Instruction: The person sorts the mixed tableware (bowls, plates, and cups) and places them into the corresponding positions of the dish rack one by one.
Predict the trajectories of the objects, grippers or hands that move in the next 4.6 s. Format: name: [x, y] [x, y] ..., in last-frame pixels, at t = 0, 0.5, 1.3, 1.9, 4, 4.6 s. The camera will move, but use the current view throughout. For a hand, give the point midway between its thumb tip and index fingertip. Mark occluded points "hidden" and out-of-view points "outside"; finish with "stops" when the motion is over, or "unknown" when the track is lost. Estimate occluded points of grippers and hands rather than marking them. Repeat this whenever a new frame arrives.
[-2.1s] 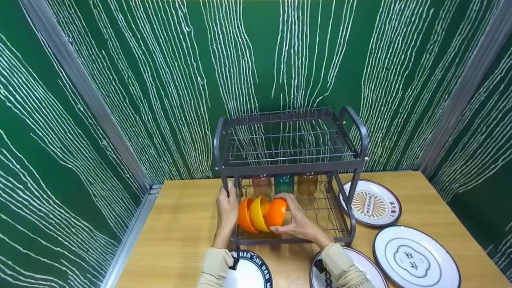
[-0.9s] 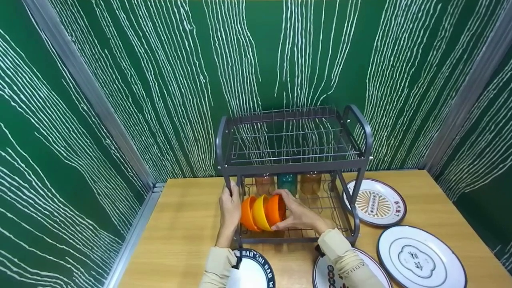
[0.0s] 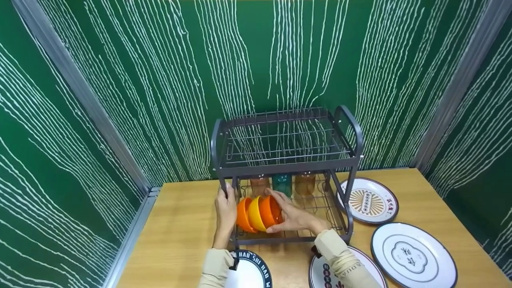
left hand: [242, 186] [242, 187] [242, 186] [242, 186] [246, 217] [274, 235]
right hand: [278, 207] [289, 211] [318, 229] [365, 253] unknown

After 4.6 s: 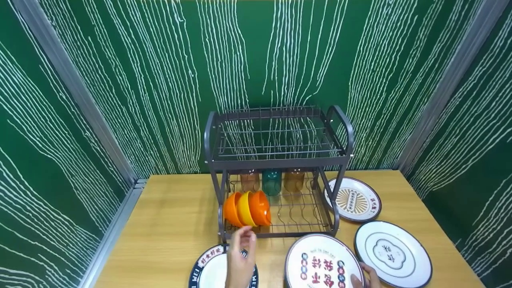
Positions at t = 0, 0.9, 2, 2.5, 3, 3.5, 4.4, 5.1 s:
white plate with large red characters: [324, 270] [306, 258] [293, 243] [281, 231] [269, 222] [255, 202] [240, 158] [223, 116]
left hand: [263, 229] [289, 245] [276, 234] [264, 225] [251, 222] [237, 209] [222, 170] [209, 127]
right hand: [366, 266] [348, 252] [332, 233] [340, 212] [346, 190] [341, 188] stops

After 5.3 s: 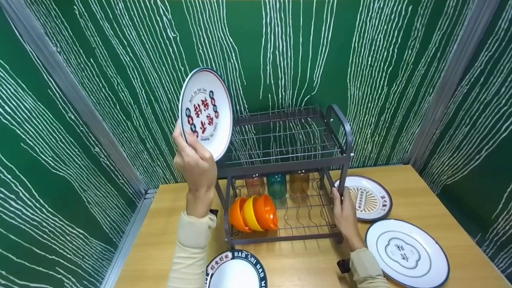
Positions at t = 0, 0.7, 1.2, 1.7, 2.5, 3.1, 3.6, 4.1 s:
white plate with large red characters: [206, 115] [216, 112] [222, 118] [219, 121] stops
left hand: [198, 126] [213, 113] [219, 113] [218, 114] [220, 120] [221, 127] [224, 141] [243, 166]
right hand: [344, 191] [344, 191] [344, 190] [344, 192] [344, 191] [386, 203] [416, 219] [443, 246]

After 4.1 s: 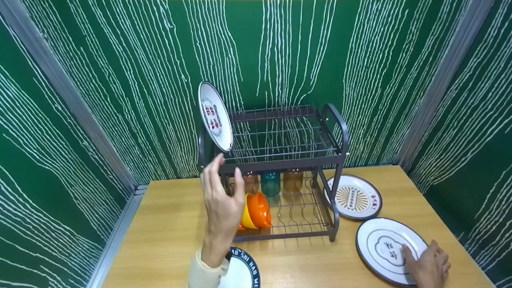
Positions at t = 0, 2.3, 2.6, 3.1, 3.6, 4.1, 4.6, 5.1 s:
white plate with dark flower outline: [394, 251] hidden [354, 260] [335, 261] [325, 257] [321, 254] [310, 245] [294, 224]
left hand: [241, 163] [292, 230] [303, 237] [315, 244] [314, 250] [307, 249] [297, 241] [282, 223]

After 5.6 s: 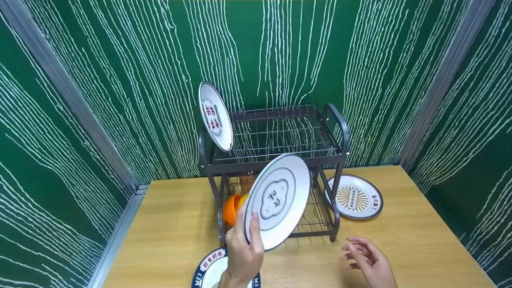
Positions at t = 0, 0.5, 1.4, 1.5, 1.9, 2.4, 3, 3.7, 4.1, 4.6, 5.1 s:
white plate with dark flower outline: [277, 201] [253, 175] [232, 142] [230, 140] [230, 129] [224, 116] [225, 106] [233, 108] [233, 111] stops
left hand: [265, 206] [242, 186] [225, 157] [224, 154] [224, 143] [218, 130] [221, 118] [232, 117] [235, 117] [233, 113] [237, 113]
right hand: [358, 239] [361, 226] [342, 200] [342, 199] [340, 194] stops

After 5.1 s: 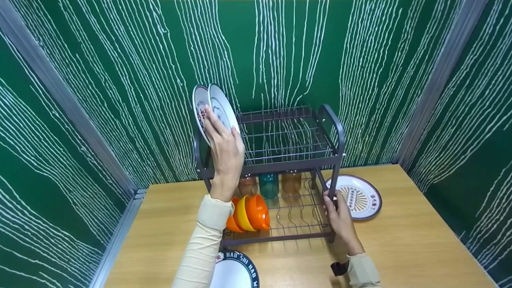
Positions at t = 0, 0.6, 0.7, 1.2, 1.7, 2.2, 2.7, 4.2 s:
white plate with orange sunburst: [354, 198] [354, 198] [354, 198] [354, 198] [354, 198] [353, 198] [353, 198] [378, 214]
left hand: [232, 116] [234, 120] [234, 121] [239, 135] [247, 156] [259, 186] [266, 202] [303, 233]
right hand: [335, 195] [341, 191] [345, 190] [364, 188] [378, 190] [386, 201] [387, 206] [423, 220]

